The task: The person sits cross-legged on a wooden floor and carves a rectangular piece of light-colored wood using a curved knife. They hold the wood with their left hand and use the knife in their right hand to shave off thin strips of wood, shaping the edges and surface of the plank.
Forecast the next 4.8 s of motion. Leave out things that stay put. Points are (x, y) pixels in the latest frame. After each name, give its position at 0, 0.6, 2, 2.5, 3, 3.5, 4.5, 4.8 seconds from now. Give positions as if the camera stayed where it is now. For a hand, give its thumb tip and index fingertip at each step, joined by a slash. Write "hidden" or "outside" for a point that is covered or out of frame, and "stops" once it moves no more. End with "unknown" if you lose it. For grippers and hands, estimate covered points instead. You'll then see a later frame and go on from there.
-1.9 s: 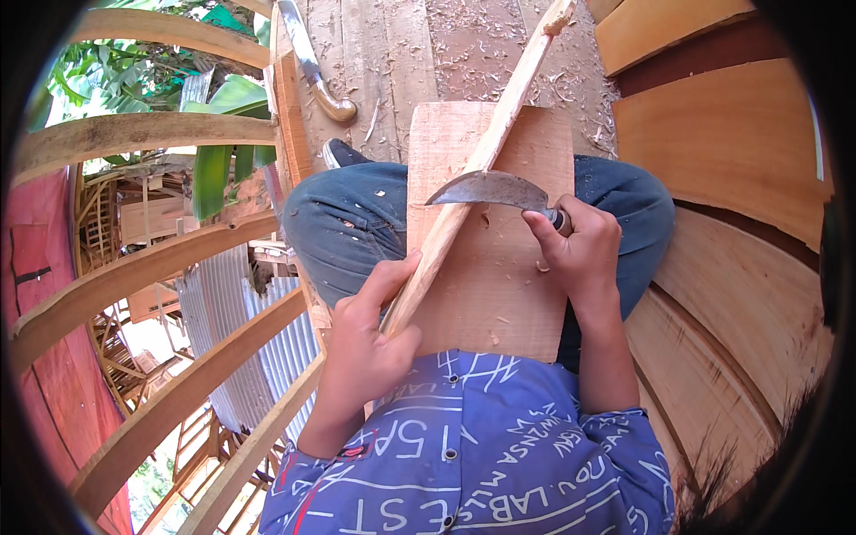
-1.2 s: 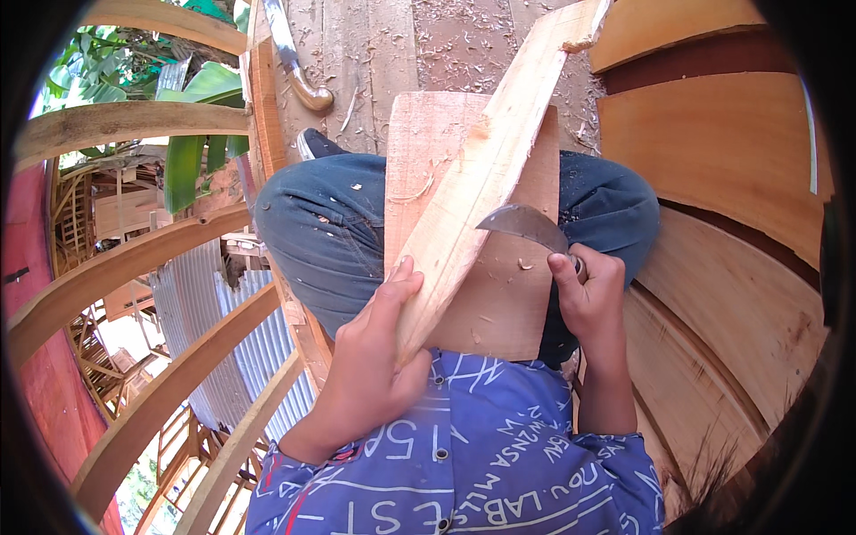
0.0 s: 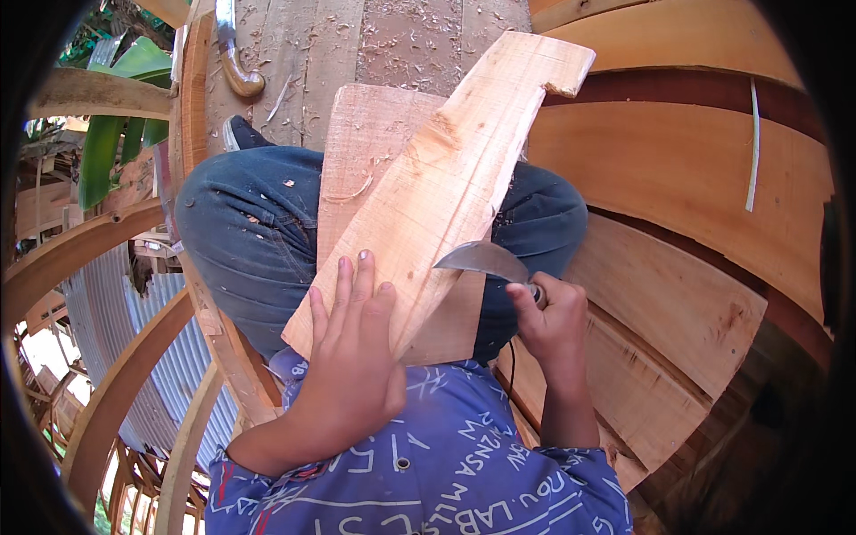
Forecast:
notched light wooden plank: (441, 187) hidden (423, 164) (420, 176) (422, 160) (434, 183) (406, 151) (395, 144)
curved carving knife: (498, 263) (526, 204) (467, 207) (495, 164) (438, 240) (517, 158) (512, 145) (400, 213)
right hand: (509, 276)/(541, 301) (527, 228)/(552, 257) (470, 227)/(513, 250) (504, 196)/(519, 234) (453, 266)/(492, 277) (523, 187)/(536, 228) (505, 180)/(520, 220) (439, 258)/(464, 244)

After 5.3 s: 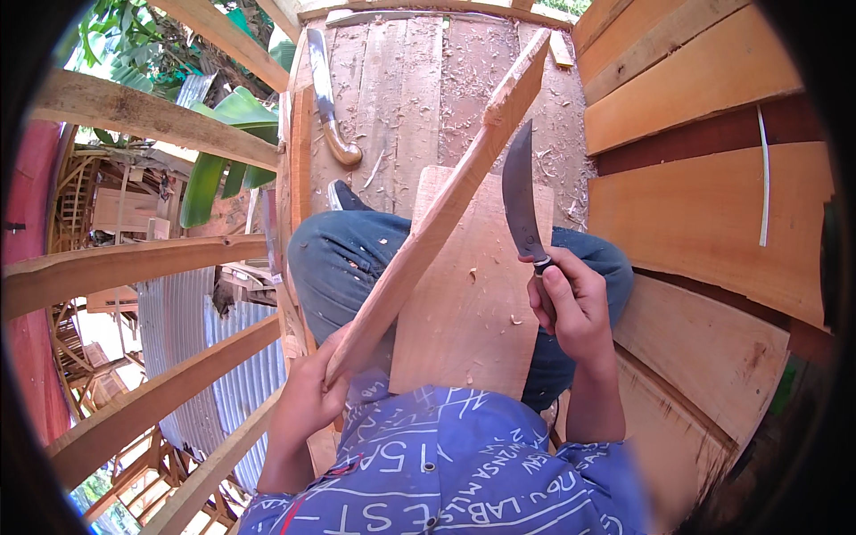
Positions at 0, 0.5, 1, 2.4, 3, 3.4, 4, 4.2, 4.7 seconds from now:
notched light wooden plank: (448, 207) (460, 224) (471, 210) (471, 223) (460, 234) (469, 228) (471, 222) (468, 227) (470, 233)
curved carving knife: (523, 221) (474, 229) (462, 258) (515, 237) (473, 273) (534, 224) (521, 228) (560, 213) (538, 224)
left hand: (350, 378)/(353, 328) (356, 373)/(363, 331) (364, 374)/(363, 347) (378, 375)/(366, 357) stops
right hand: (545, 270)/(523, 261) (504, 267)/(487, 270) (504, 288)/(491, 293) (515, 297)/(503, 291) (510, 301)/(501, 288) (518, 289)/(507, 276) (521, 282)/(507, 268) (526, 280)/(515, 267) (529, 277)/(514, 267)

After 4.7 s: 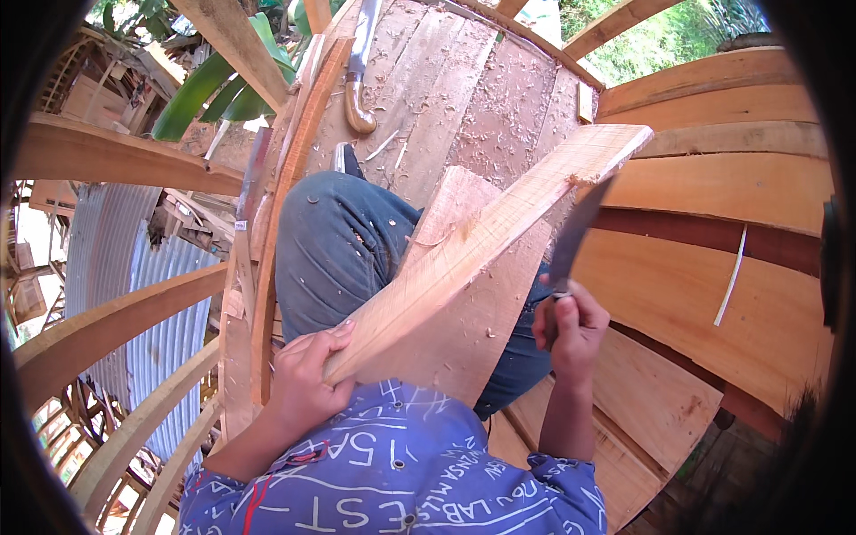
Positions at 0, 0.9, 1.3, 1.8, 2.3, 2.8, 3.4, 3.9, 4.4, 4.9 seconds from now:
notched light wooden plank: (484, 241) (476, 249) (476, 250) (474, 250) (473, 246) (471, 245) (467, 254) (467, 252) (468, 252) (461, 236)
curved carving knife: (566, 254) (508, 274) (527, 267) (505, 275) (499, 272) (498, 274) (500, 284) (501, 277) (562, 252) (542, 265)
right hand: (545, 299)/(528, 286) (543, 302)/(527, 294) (524, 310)/(512, 297) (522, 308)/(507, 297) (512, 309)/(497, 298) (516, 311)/(504, 303) (517, 317)/(504, 309) (545, 300)/(527, 288) (565, 284)/(548, 274) (530, 309)/(516, 308)

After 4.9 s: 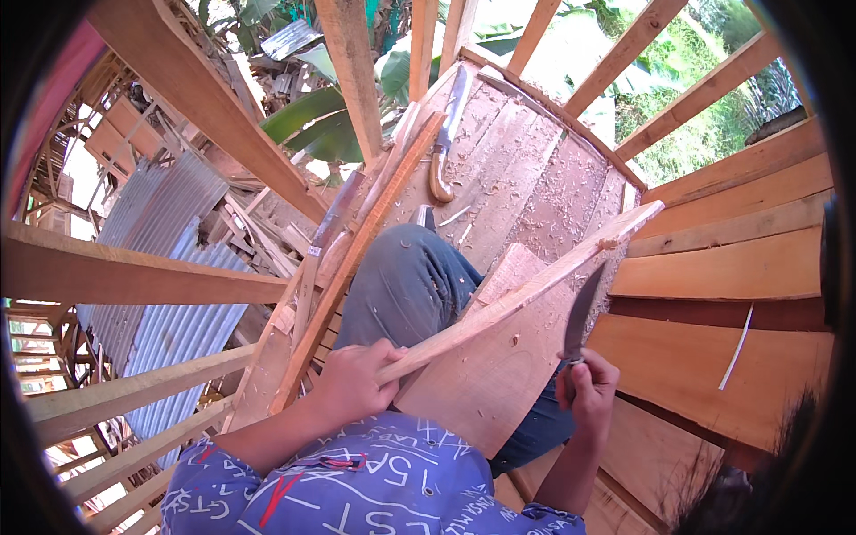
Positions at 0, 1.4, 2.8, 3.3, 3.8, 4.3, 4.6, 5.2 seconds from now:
curved carving knife: (576, 330) (527, 333) (522, 328) (467, 377) (578, 316) (583, 321) (598, 322) (587, 323)
right hand: (562, 365)/(549, 364) (534, 364)/(523, 354) (532, 362)/(512, 366) (517, 375)/(503, 374) (562, 352)/(542, 352) (557, 356)/(539, 351) (551, 360)/(537, 352) (571, 357)/(545, 357)

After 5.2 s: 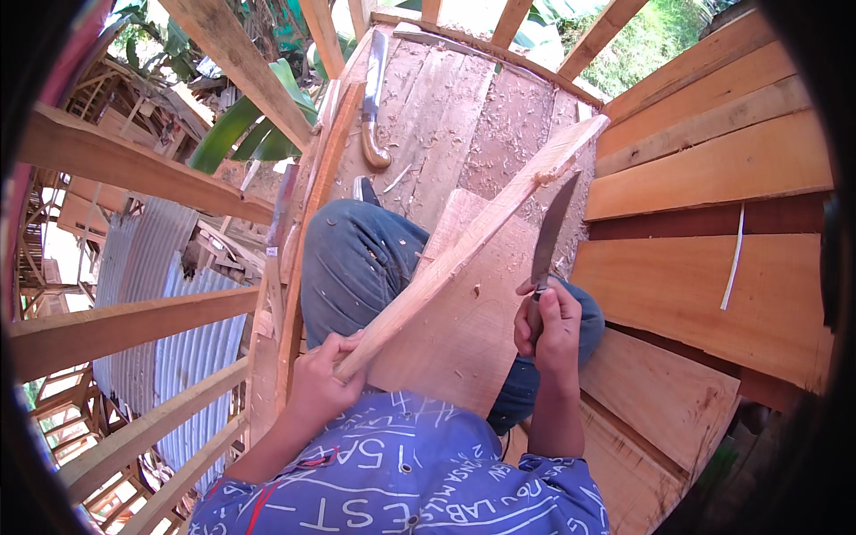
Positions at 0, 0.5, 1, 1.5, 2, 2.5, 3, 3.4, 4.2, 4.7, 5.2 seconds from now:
curved carving knife: (543, 254) (464, 297) (469, 284) (544, 256) (464, 280) (467, 282) (459, 276) (486, 268) (471, 290) (411, 344) (501, 280)
right hand: (531, 295)/(504, 300) (500, 321)/(485, 320) (501, 314)/(481, 309) (511, 300)/(490, 299) (479, 317)/(462, 315) (486, 311)/(457, 325) (486, 305)/(463, 310) (511, 298)/(487, 299) (500, 318)/(480, 321) (455, 354)/(447, 356) (498, 326)/(480, 328)

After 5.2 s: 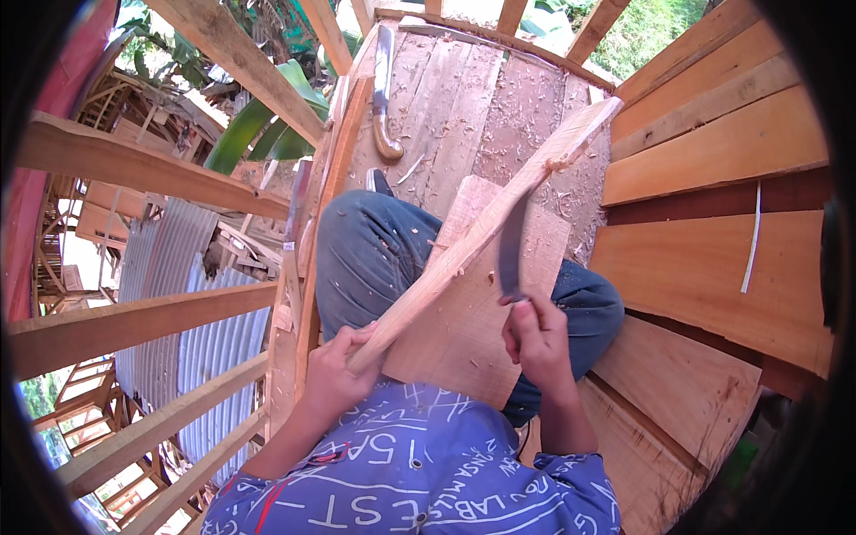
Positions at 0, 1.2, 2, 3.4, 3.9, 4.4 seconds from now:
notched light wooden plank: (484, 227) (485, 231) (479, 233) (489, 233) (479, 245) (440, 221)
curved carving knife: (510, 265) (523, 249) (493, 269) (473, 283) (556, 282) (532, 272)
left hand: (375, 357)/(369, 338) (372, 357)/(367, 341) (372, 357)/(368, 341) (376, 356)/(367, 341) (368, 363)/(361, 353) (348, 370)/(342, 345)
right hand: (508, 312)/(491, 315) (519, 293)/(498, 296) (507, 309)/(490, 308) (489, 313)/(475, 314) (529, 328)/(512, 324) (528, 328)/(519, 314)

